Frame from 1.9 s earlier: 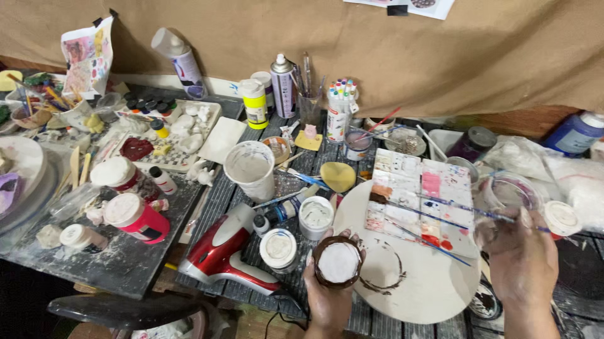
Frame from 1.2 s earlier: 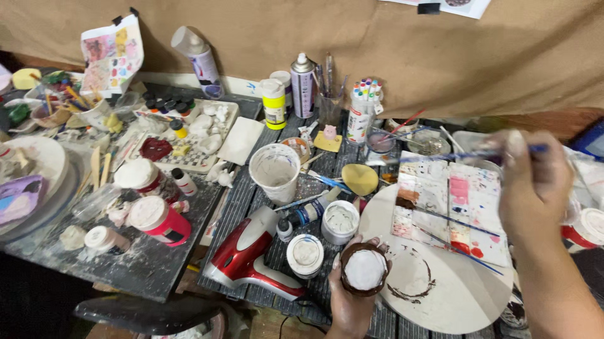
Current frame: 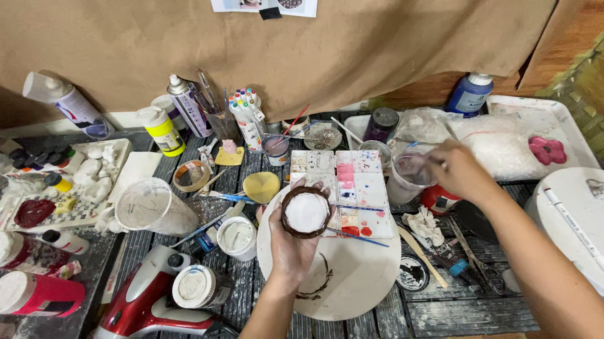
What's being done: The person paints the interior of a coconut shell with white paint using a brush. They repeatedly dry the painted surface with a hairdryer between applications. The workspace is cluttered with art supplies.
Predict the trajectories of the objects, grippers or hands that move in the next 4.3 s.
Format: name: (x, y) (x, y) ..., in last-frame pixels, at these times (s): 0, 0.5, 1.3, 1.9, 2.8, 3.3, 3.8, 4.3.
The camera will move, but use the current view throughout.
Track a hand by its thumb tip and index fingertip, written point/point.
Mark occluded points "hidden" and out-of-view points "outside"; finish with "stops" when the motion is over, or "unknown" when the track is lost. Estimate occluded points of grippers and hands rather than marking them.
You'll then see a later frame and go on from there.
coconut shell with white interior: (306, 213) (305, 216) (299, 225) (305, 230) (307, 229) (308, 229) (297, 231) (304, 240)
blue-handled paintbrush: (436, 162) (465, 153) (458, 259) (462, 264) (451, 258) (431, 264) (458, 254) (450, 253)
left hand: (278, 202)/(304, 180) (279, 206)/(302, 185) (270, 218)/(292, 196) (276, 221)/(300, 199) (279, 223)/(301, 200) (280, 222)/(302, 199) (269, 224)/(290, 200) (277, 230)/(303, 210)
right hand: (427, 168)/(425, 163) (486, 143)/(481, 149) (467, 281)/(469, 268) (471, 284)/(478, 279) (466, 286)/(468, 282) (446, 286)/(445, 287) (474, 270)/(478, 262) (462, 272)/(469, 261)

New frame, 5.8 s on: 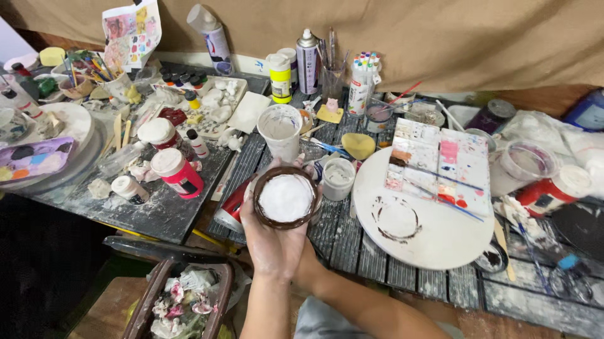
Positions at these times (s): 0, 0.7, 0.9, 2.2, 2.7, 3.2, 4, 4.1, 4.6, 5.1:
coconut shell with white interior: (285, 198) (416, 219) (447, 225) (416, 212) (423, 224) (422, 223) (427, 229) (428, 229) (429, 227) (433, 232)
red and silver hairdryer: (236, 205) (314, 137) (435, 122) outside (507, 203) (498, 215) (497, 216) (501, 212) (511, 203) (501, 202)
left hand: (246, 191)/(277, 160) (360, 201)/(420, 153) (393, 211)/(450, 162) (389, 201)/(409, 181) (394, 211)/(420, 192) (396, 210)/(421, 191) (401, 215)/(429, 199) stops
right hand: (269, 257)/(262, 231) (373, 197)/(385, 168) (444, 196)/(452, 167) (574, 253)/outside (527, 246)/(573, 218) (536, 257)/(570, 223) (536, 254)/(573, 214) (537, 252)/(575, 212) (548, 249)/(589, 216) (539, 247)/(575, 212)

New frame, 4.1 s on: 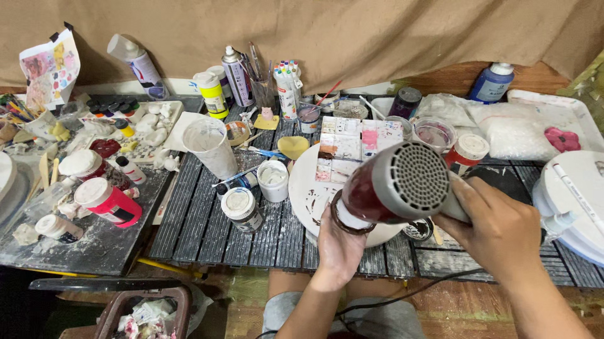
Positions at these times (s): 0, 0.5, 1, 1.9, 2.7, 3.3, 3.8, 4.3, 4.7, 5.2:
coconut shell with white interior: (353, 214) (354, 212) (357, 215) (356, 220) (359, 188) (360, 181) stops
red and silver hairdryer: (394, 186) (404, 177) (398, 177) (389, 192) (431, 153) (399, 162) (403, 153) (405, 150) (410, 157) (519, 150)
left hand: (328, 205)/(351, 186) (328, 205)/(351, 187) (329, 208)/(352, 188) (330, 209)/(355, 189) (333, 184)/(357, 169) (338, 177)/(360, 161) (338, 178)/(360, 162) (341, 181)/(359, 161) (340, 183)/(359, 165) (334, 182)/(355, 164)
right hand: (433, 216)/(450, 175) (443, 212)/(464, 178) (437, 212)/(455, 176) (432, 222)/(449, 183) (454, 189)/(484, 165) (441, 190)/(458, 152) (439, 180)/(462, 145) (443, 179)/(462, 141) (447, 184)/(468, 151) (504, 209)/(535, 188)

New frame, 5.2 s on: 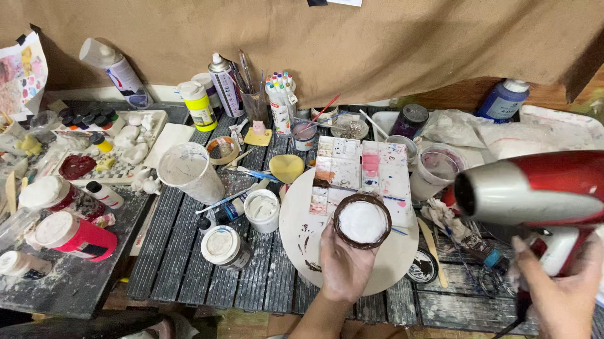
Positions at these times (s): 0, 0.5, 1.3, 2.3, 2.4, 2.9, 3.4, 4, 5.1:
coconut shell with white interior: (362, 221) (362, 224) (357, 232) stops
red and silver hairdryer: (536, 190) (526, 206) (419, 227) (408, 210) (415, 222) (409, 209) (401, 209) (404, 199) (401, 208)
left hand: (330, 221)/(353, 201) (333, 227)/(353, 206) (333, 234)/(360, 211) (332, 235)/(359, 214) (327, 236)/(353, 213) stops
right hand: (518, 256)/(554, 236) (494, 252)/(494, 250) (460, 260)/(487, 223) (456, 245)/(483, 209) (460, 251)/(482, 211) (458, 247)/(480, 207) (451, 243)/(474, 205) (447, 239)/(469, 200) (449, 246)/(472, 207)

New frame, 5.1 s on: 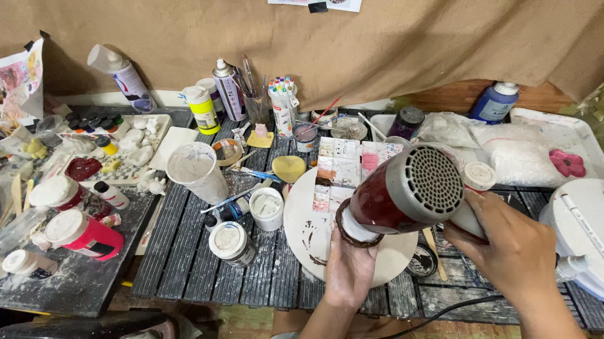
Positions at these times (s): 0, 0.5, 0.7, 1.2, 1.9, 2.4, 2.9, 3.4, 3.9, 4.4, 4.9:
coconut shell with white interior: (360, 223) (357, 223) (347, 225) (232, 256) (200, 262) (257, 246) (297, 235) (321, 214) (305, 205) (346, 229) (386, 245)
blue-handled paintbrush: (464, 260) (464, 260) (464, 260) (464, 260) (464, 260) (464, 260) (464, 260) (464, 260) (478, 228) (510, 187) (452, 216)
red and silver hairdryer: (404, 191) (411, 190) (446, 174) (319, 159) (162, 241) (170, 238) stops
left hand: (335, 225)/(354, 204) (332, 226)/(353, 206) (319, 230)/(339, 208) (192, 280)/(218, 235) (164, 288)/(178, 251) (210, 269)/(212, 241) (270, 239)/(290, 216) (295, 216)/(310, 193) (279, 209)/(292, 186) (321, 230)/(331, 211) (361, 237)/(380, 224)
right hand: (448, 231)/(468, 192) (451, 235)/(476, 196) (469, 226)/(496, 199) (335, 235)/(351, 188) (225, 280)/(208, 273) (237, 290)/(227, 279) (389, 298)/(380, 284) (457, 258)/(468, 249) (490, 255)/(494, 248) (535, 228)/(532, 232) (464, 259)/(447, 268)

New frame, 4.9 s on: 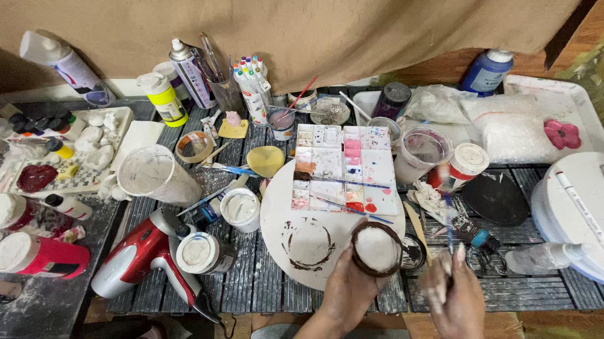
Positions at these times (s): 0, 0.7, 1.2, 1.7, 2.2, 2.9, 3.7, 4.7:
coconut shell with white interior: (377, 249) (354, 252) (359, 252) (331, 259) (303, 245) (272, 219) (262, 229) (261, 255)
blue-handled paintbrush: (449, 226) (396, 230) (399, 226) (372, 226) (408, 215) (439, 228) (467, 227) hidden
left hand: (349, 243)/(369, 224) (312, 253)/(343, 225) (276, 264)/(289, 221) (300, 243)/(339, 230) (274, 237)/(302, 209) (242, 218)/(262, 182) (230, 230)/(248, 195) (229, 258)/(249, 221)
right hand: (461, 258)/(442, 270) (346, 283)/(382, 224) (357, 282)/(381, 230) (341, 294)/(353, 224) (427, 245)/(423, 232) (472, 228)/(454, 231) (484, 238)/(488, 246) (374, 190)/(373, 181)

